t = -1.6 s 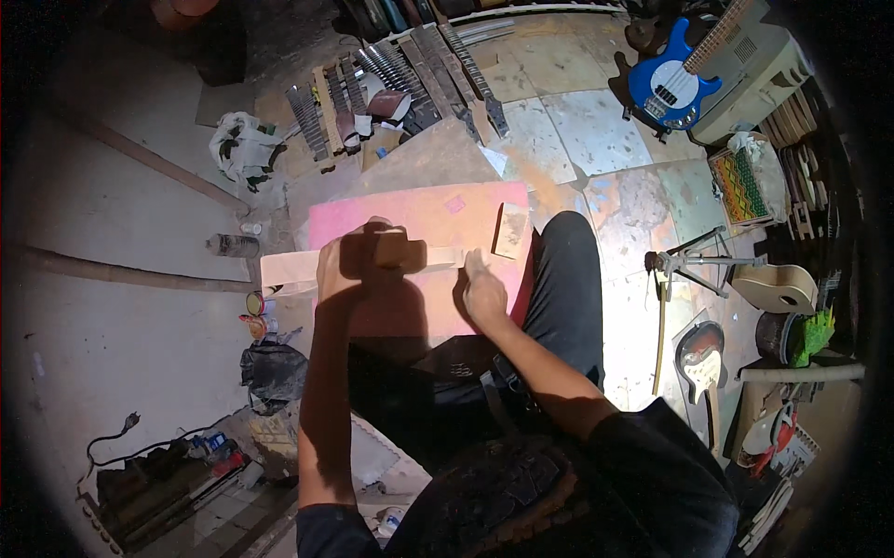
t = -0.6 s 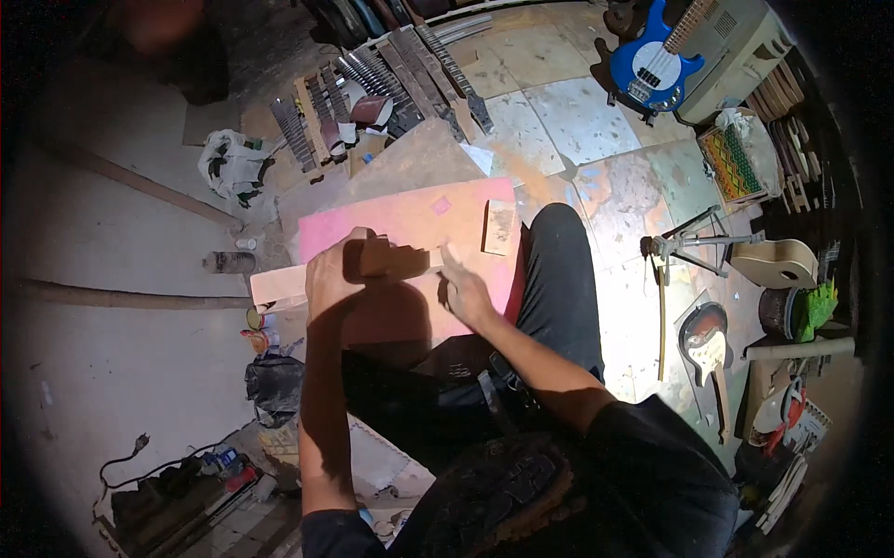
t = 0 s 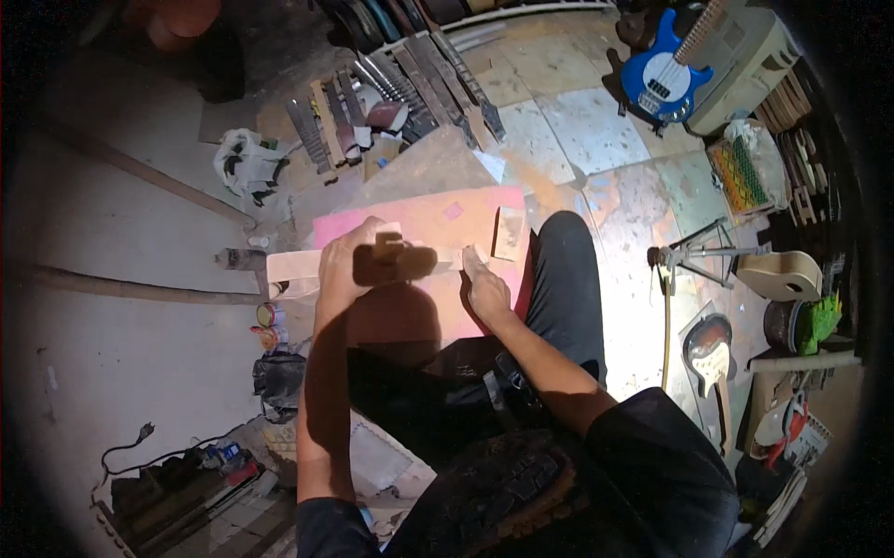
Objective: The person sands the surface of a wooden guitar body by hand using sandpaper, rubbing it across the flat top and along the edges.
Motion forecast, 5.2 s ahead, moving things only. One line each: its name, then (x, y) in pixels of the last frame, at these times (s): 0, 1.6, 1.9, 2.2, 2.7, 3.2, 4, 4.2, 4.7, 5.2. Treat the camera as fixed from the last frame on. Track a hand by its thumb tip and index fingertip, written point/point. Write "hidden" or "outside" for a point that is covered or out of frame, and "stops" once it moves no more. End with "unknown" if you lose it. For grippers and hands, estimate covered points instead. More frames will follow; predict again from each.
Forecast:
unfinished wooden guitar body: (398, 261) (367, 276) (362, 283) (360, 289) (368, 305) (355, 332) (339, 313) (321, 314) (328, 278) (334, 267)
folded piece of sandpaper: (468, 257) (466, 238) (460, 264) (475, 266) (492, 309) (429, 375) (377, 354) (371, 360) (414, 306) (489, 294)
left hand: (396, 263)/(386, 231) (307, 271)/(275, 275) (283, 275)/(274, 272) (280, 283)/(278, 267) (309, 278)/(281, 273) (303, 271)/(291, 272) (341, 402)/(327, 340) (376, 410)/(312, 362) (318, 319)/(321, 322) (286, 296)/(285, 299)
right hand: (474, 279)/(466, 251) (451, 237)/(450, 224) (443, 264)/(444, 248) (457, 264)/(458, 252) (468, 313)/(475, 293) (431, 416)/(411, 378) (383, 413)/(369, 334) (382, 388)/(354, 324) (409, 307)/(399, 298) (493, 292)/(487, 285)

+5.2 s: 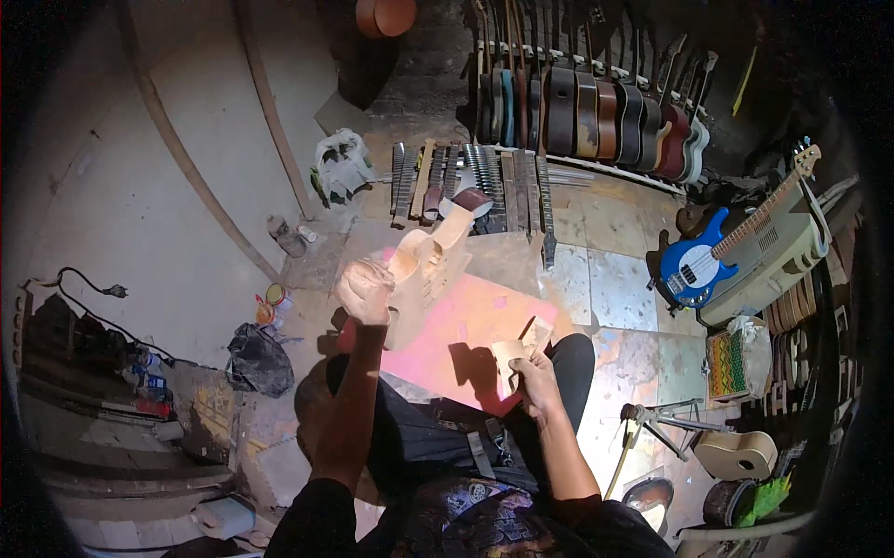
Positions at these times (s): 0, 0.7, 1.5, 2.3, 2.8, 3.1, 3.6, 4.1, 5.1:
unfinished wooden guitar body: (419, 276) (431, 301) (422, 307) (430, 307) (437, 306) (438, 305) (446, 305) (451, 303) (452, 301)
folded piece of sandpaper: (507, 363) (441, 293) (442, 285) (465, 298) (464, 309) (468, 298) (473, 306) (479, 305) (471, 307)
left hand: (368, 273)/(366, 275) (426, 322)/(414, 334) (427, 325)/(415, 332) (438, 336)/(428, 346) (437, 337)/(428, 343) (442, 341)/(430, 348) (446, 337)/(437, 342) (453, 342)/(440, 342) (458, 342)/(445, 350)
right hand: (511, 362)/(509, 356) (442, 298)/(452, 293) (440, 284)/(451, 285) (453, 293)/(467, 296) (451, 301)/(465, 310) (455, 295)/(470, 302) (463, 294)/(477, 305) (472, 292)/(485, 303) (460, 303)/(478, 306)

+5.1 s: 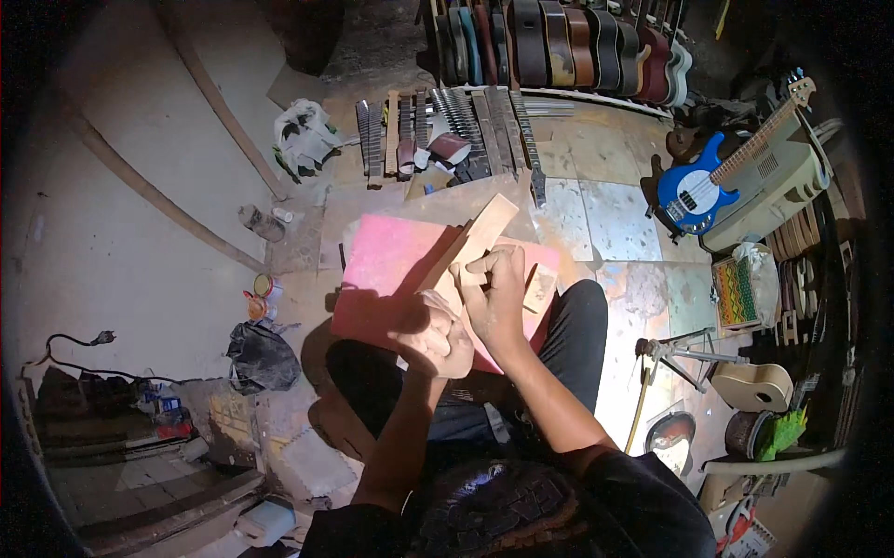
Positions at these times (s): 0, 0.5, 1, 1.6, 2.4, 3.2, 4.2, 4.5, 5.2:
unfinished wooden guitar body: (447, 273) (445, 278) (443, 280) (438, 281) (446, 283) (447, 281) (448, 284) (441, 292) (432, 293)
folded piece of sandpaper: (469, 275) (467, 269) (473, 283) (464, 269) (476, 280) (482, 283) (493, 276) (519, 296) (484, 296)
right hand: (456, 273)/(477, 273) (455, 271)/(475, 273) (460, 279)/(478, 280) (450, 272)/(471, 272) (460, 278)/(483, 280) (468, 274)/(492, 283) (480, 283)/(506, 257) (511, 292)/(511, 283) (471, 295)/(493, 292)

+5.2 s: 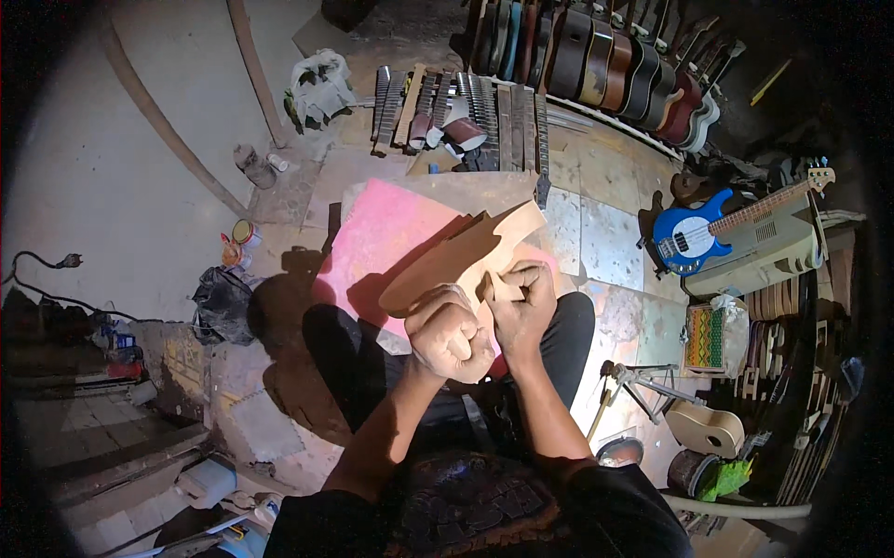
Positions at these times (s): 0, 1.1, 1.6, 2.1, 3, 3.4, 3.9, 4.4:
left hand: (478, 323)/(463, 327) (476, 316)/(458, 319) (473, 316)/(455, 319) (450, 300)/(435, 310) (476, 319)/(458, 326) (471, 316)/(456, 323) (472, 320)/(459, 323) (476, 322)/(460, 327)
right hand: (485, 284)/(509, 285) (477, 270)/(499, 277) (479, 268)/(497, 276) (488, 293)/(507, 297) (477, 281)/(493, 287) (487, 281)/(498, 287) (490, 266)/(503, 280) (485, 273)/(502, 280)

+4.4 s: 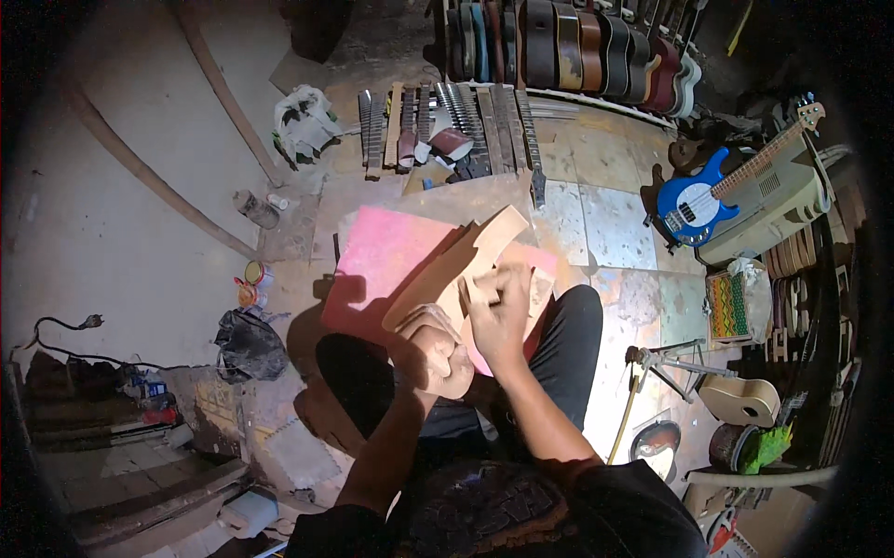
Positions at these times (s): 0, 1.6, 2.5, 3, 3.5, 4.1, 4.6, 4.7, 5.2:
unfinished wooden guitar body: (447, 285) (452, 281) (453, 283) (454, 290) (452, 294) (449, 295) (432, 288) (421, 290) (418, 290)
folded piece of sandpaper: (476, 292) (481, 296) (479, 235) (491, 298) (503, 330) (515, 369) (505, 312) (502, 303) (429, 302)
left hand: (461, 335)/(444, 343) (468, 337)/(454, 339) (450, 334)/(436, 331) (468, 342)/(448, 340) (477, 350)/(458, 354) (493, 362)/(475, 367) (429, 324)/(416, 313) (414, 315)/(404, 311) (391, 301)/(392, 304)
right hand: (468, 286)/(485, 290) (468, 287)/(492, 293) (466, 231)/(480, 240) (472, 316)/(485, 241) (498, 326)/(490, 281) (502, 379)/(490, 330) (512, 309)/(516, 307) (499, 311)/(500, 305) (446, 337)/(431, 304)

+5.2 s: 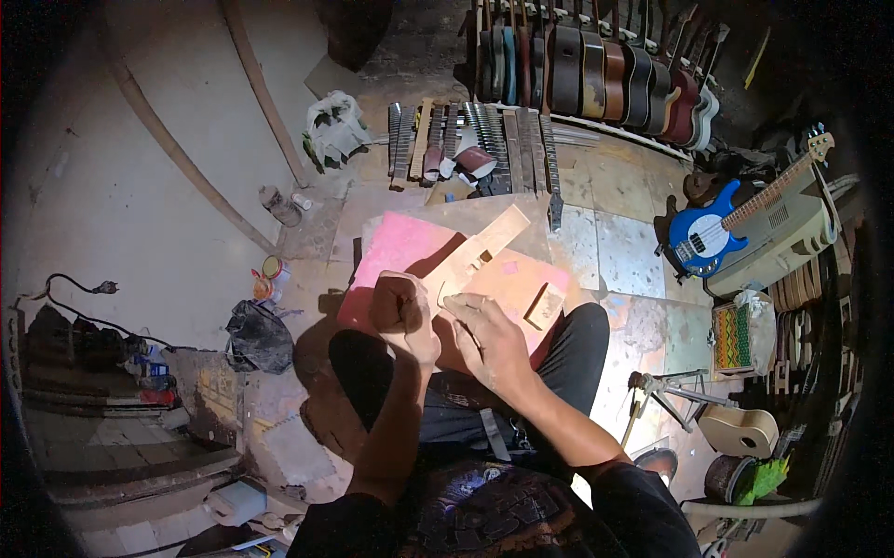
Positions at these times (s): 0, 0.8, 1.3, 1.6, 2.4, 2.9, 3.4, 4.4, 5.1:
unfinished wooden guitar body: (441, 285) (459, 281) (455, 282) (456, 279) (463, 275) (459, 278) (455, 281) (450, 281) (461, 276)
folded piece of sandpaper: (450, 297) (442, 280) (448, 290) (439, 270) (451, 280) (439, 286) (439, 292) (432, 295) (453, 287)
left hand: (415, 293)/(416, 295) (421, 316)/(413, 303) (423, 313)/(415, 302) (426, 301)/(418, 301) (424, 293)/(417, 298) (386, 301)/(404, 272) (414, 308)/(409, 271) (428, 305)/(418, 272) (439, 297)/(431, 269)
right hand: (462, 332)/(452, 299) (470, 319)/(448, 283) (472, 318)/(451, 291) (465, 314)/(446, 282) (474, 304)/(454, 274) (469, 328)/(441, 289) (466, 325)/(441, 288) (455, 337)/(433, 295) (474, 319)/(451, 278)

